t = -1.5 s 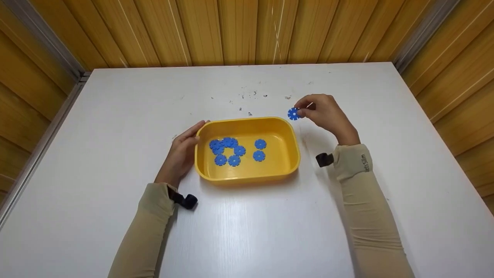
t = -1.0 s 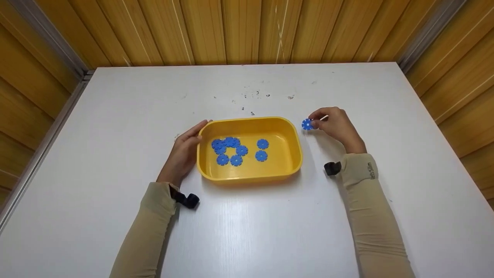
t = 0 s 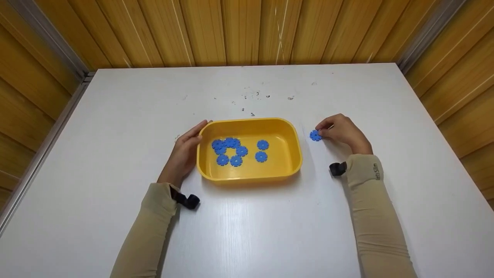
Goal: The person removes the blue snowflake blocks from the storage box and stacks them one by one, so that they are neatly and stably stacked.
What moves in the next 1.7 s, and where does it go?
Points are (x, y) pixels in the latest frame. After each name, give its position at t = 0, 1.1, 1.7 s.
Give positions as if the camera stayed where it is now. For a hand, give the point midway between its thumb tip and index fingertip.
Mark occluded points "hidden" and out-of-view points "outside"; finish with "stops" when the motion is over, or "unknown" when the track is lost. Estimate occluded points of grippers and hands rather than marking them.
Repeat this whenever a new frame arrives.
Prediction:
right hand: (322, 134) (320, 128) (308, 120)

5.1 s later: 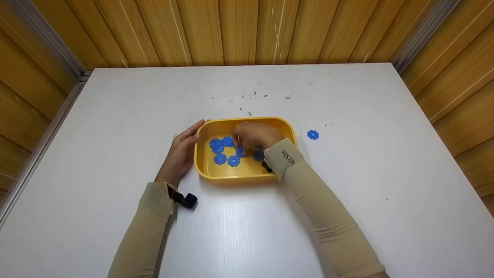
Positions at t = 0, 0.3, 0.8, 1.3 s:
blue snowflake block: (241, 152) (242, 152) (244, 146) (250, 138)
right hand: (246, 154) (245, 152) (247, 147) (254, 138)

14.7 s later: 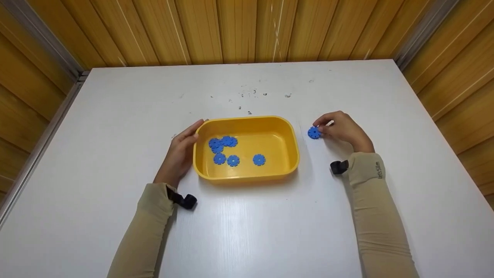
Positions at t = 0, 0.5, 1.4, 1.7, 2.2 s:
right hand: (322, 130) (322, 131) (321, 130) (318, 127) (307, 117)

